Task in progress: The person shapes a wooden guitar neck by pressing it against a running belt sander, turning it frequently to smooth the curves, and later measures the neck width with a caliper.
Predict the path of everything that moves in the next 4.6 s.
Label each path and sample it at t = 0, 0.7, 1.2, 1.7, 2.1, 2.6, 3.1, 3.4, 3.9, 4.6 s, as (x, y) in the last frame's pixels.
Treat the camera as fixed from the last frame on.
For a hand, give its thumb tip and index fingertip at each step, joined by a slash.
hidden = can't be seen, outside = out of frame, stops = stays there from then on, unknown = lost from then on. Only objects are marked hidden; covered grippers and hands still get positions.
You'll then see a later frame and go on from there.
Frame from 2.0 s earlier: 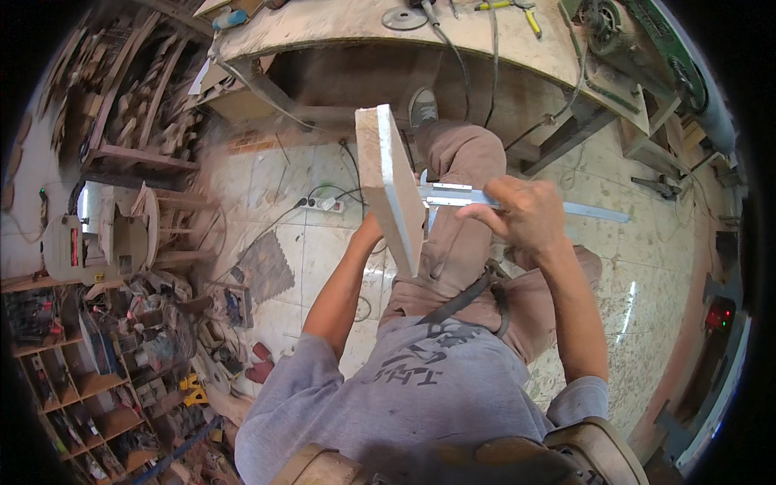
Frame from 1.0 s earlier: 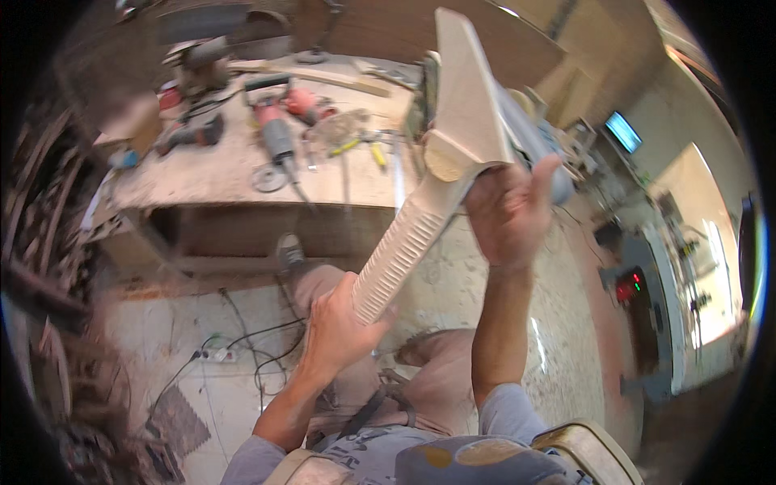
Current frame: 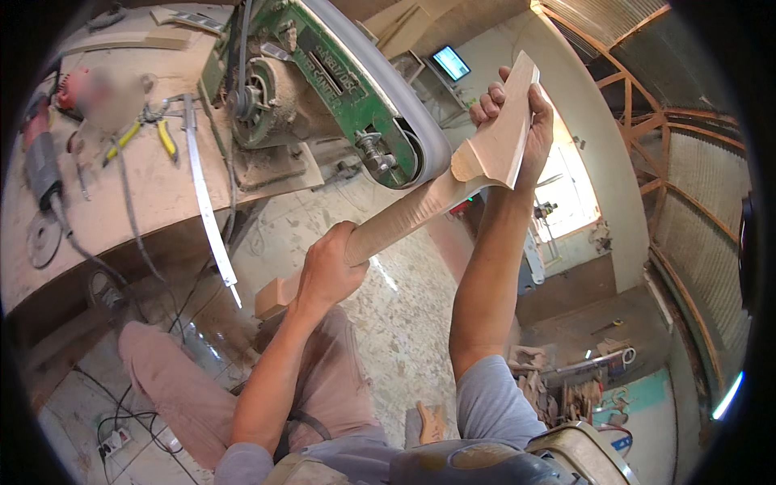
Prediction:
left hand: (359, 256)/(356, 232) (373, 251)/(375, 228) (387, 253)/(386, 233) (383, 263)/(386, 241) (379, 276)/(394, 261) (369, 264)/(372, 245) (364, 263)/(366, 237) (360, 265)/(360, 238) (359, 255)/(364, 233) (369, 263)/(376, 251)
right hand: (535, 91)/(498, 70) (550, 94)/(522, 93) (545, 82)/(517, 88) (537, 76)/(515, 91) (531, 79)/(541, 104) (515, 83)/(511, 83) (525, 87)/(508, 76) (534, 97)/(509, 76) (529, 97)/(514, 88) (523, 93)/(516, 93)

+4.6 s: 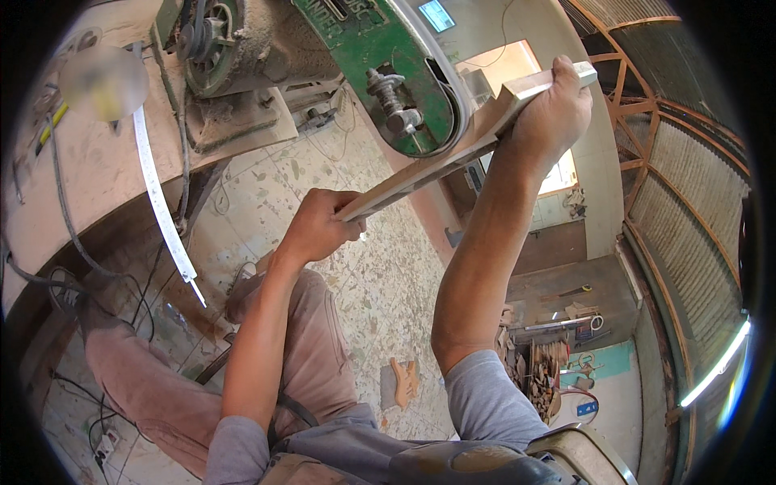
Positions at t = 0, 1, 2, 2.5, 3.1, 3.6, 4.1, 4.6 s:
wooden guitar neck: (388, 194) (397, 195) (409, 199) (324, 296) (349, 325) (326, 319) (427, 259) (381, 226)
left hand: (352, 232)/(360, 217) (360, 238)/(381, 215) (367, 253)/(372, 229) (272, 326)/(315, 274) (317, 304)/(561, 362) (393, 281)/(327, 192) (365, 269)/(369, 208) (337, 268)/(357, 232)
right hand: (566, 63)/(552, 60) (560, 52)/(565, 60) (540, 81)/(538, 81) (482, 205)/(506, 182) (365, 322)/(360, 292) (325, 353)/(325, 290) (642, 189)/(607, 105) (611, 119)/(555, 75)

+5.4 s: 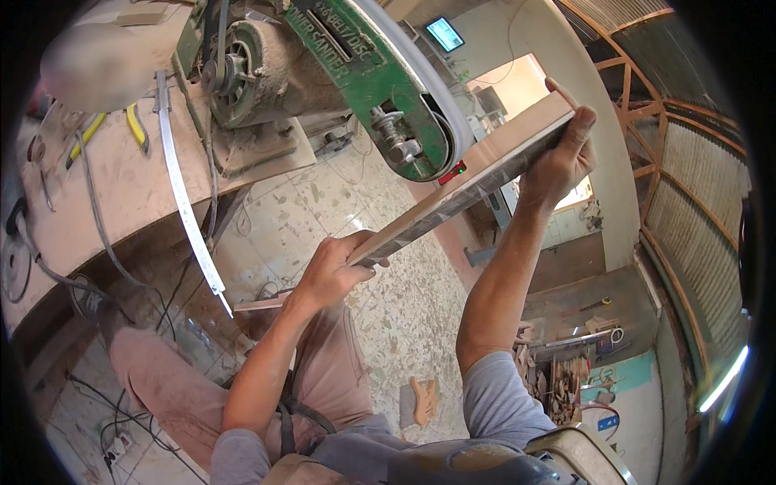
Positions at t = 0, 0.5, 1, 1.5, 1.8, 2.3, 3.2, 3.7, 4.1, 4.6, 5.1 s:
left hand: (370, 273)/(382, 245) (373, 277)/(387, 253) (369, 277)/(386, 257) (373, 278)/(386, 260) (390, 268)/(384, 258) (390, 265)/(383, 263) (393, 268)/(387, 270) (393, 264)/(382, 256) (372, 268)/(364, 238) (364, 271)/(359, 237) (362, 269)/(359, 232)
right hand: (590, 111)/(547, 85) (586, 98)/(543, 76) (584, 93)/(544, 76) (580, 89)/(543, 74) (583, 91)/(543, 73) (579, 90)/(544, 74) (567, 80)/(540, 72) (562, 81)/(540, 70) (590, 131)/(562, 121) (594, 142)/(569, 132) (598, 135)/(572, 125)

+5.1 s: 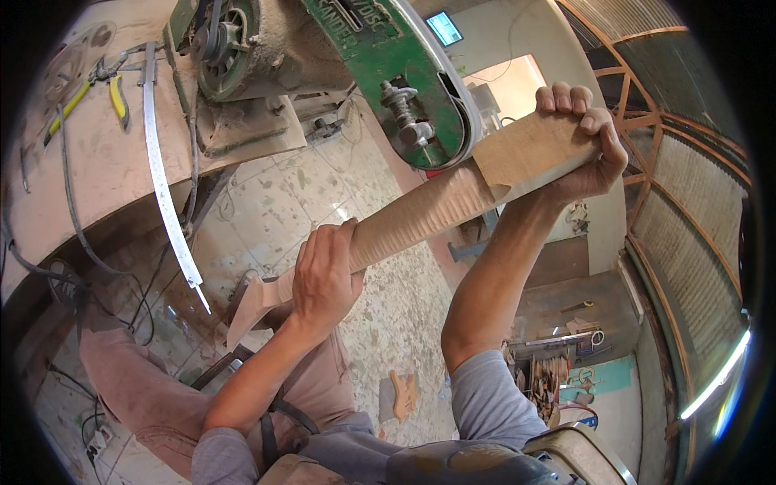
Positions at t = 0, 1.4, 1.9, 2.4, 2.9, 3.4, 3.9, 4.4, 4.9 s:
left hand: (351, 261)/(351, 223) (356, 255)/(355, 217) (353, 255)/(354, 219) (352, 250)/(354, 216) (353, 248)/(355, 216) (356, 246)/(358, 215) (358, 245)/(359, 215) stops
right hand: (613, 143)/(589, 129) (611, 126)/(581, 115) (609, 125)/(582, 113) (610, 121)/(582, 111) (608, 116)/(580, 106) (606, 112)/(577, 104) (605, 109)/(575, 103) (603, 100)/(575, 98) (600, 96)/(575, 90)

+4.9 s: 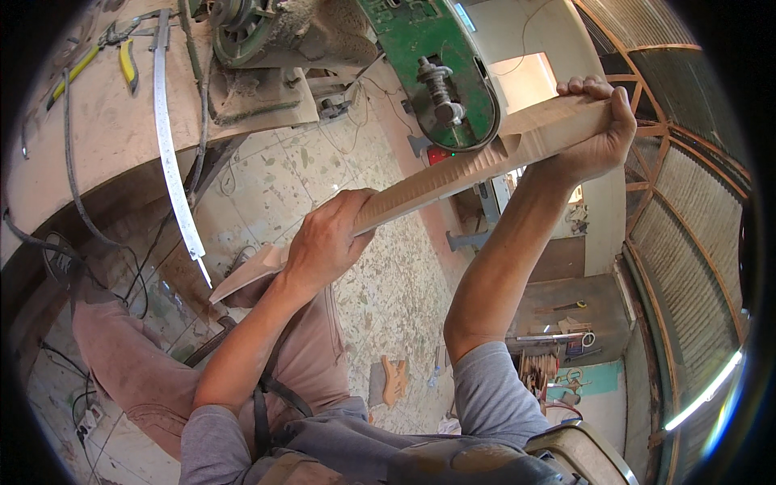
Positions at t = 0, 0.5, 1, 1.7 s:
right hand: (620, 100)/(596, 91) (618, 95)/(592, 87) (615, 88)/(594, 84) (604, 78)/(586, 73)

